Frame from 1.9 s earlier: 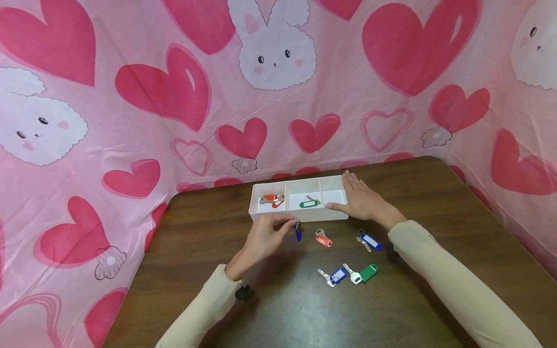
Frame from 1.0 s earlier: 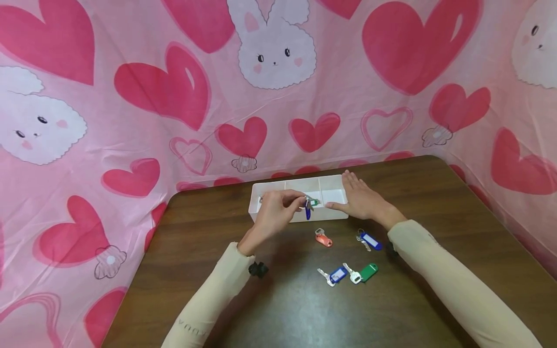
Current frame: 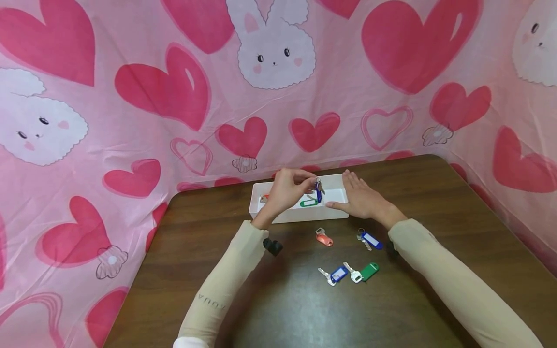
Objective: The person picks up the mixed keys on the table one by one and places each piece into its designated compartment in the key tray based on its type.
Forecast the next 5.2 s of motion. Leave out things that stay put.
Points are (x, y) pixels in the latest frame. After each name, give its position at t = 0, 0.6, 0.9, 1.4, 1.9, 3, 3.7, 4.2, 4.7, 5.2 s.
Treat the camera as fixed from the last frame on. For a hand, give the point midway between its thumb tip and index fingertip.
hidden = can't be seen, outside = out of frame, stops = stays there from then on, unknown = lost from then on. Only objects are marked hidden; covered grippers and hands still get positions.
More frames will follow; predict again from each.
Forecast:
key with blue tag: (319, 192) (321, 188) (324, 186) (330, 184) (331, 183) (333, 185) (332, 197) stops
left hand: (318, 180) (321, 177) (323, 175) (329, 172) (331, 170) (333, 176) (331, 175) (325, 177) (304, 181) (271, 186)

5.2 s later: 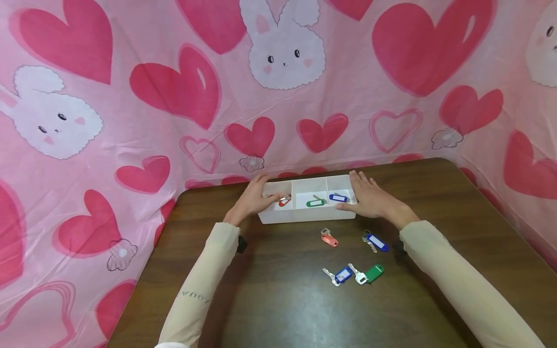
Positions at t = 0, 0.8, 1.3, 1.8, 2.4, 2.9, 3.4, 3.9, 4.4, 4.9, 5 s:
left hand: (277, 185) (269, 192) stops
right hand: (345, 189) (347, 203) (346, 220) (360, 231) (368, 234) (368, 237) (366, 238) (367, 238) (369, 239) stops

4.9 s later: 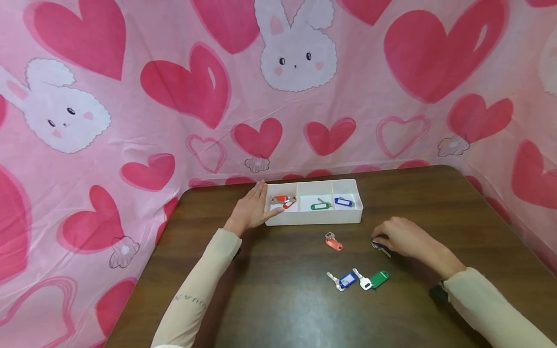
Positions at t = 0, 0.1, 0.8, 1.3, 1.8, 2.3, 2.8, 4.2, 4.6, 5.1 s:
key with blue tag: (381, 247) (382, 247) (380, 238) (373, 225) (368, 215) (365, 208) (359, 199) (349, 182) (347, 182) (344, 183)
right hand: (376, 246) (377, 246) (379, 235) (376, 220) (373, 208) (370, 200) (364, 190) (352, 170) (349, 170) (346, 173)

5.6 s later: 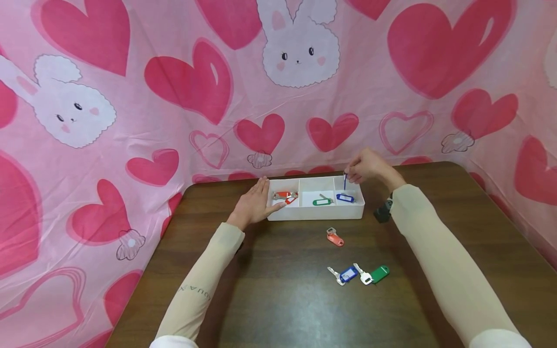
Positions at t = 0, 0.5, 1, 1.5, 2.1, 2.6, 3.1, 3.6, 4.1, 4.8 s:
key with blue tag: (346, 180) (345, 181) (345, 185) (346, 191) stops
right hand: (348, 172) (348, 174) (348, 175) (346, 173) (344, 175) (348, 181) (357, 191) (363, 203) (365, 220) (367, 252)

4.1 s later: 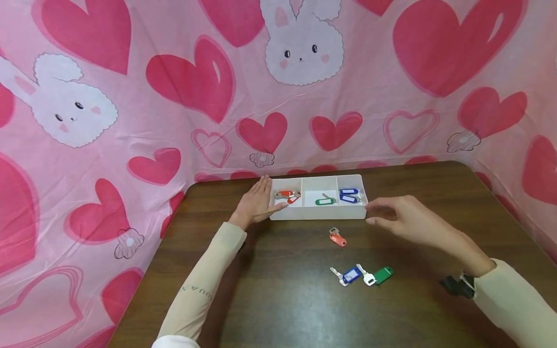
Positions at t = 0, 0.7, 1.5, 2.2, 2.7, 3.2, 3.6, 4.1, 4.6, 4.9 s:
key with green tag: (377, 276) (377, 276) (376, 278) (369, 277) (368, 273) (367, 271) (369, 269) (369, 269) (361, 265) (358, 260)
right hand: (369, 221) (371, 253) (367, 282) (371, 283) (375, 281) (374, 277) (372, 273) (371, 268) (363, 261) (359, 257)

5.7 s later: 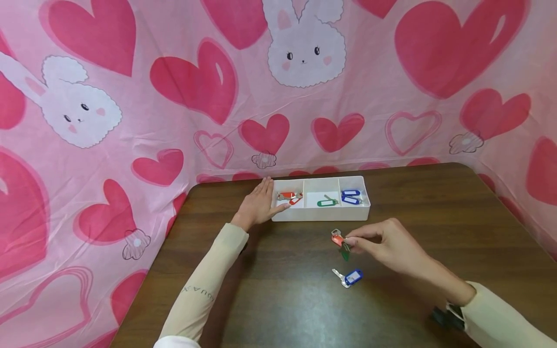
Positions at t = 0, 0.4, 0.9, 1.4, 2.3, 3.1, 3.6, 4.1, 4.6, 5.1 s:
key with green tag: (346, 250) (345, 235) (341, 212) (333, 194) (325, 181) (320, 180) (319, 181) (318, 183) (316, 196) (316, 196)
right hand: (348, 247) (348, 232) (344, 207) (337, 183) (326, 171) (320, 170) (319, 172) stops

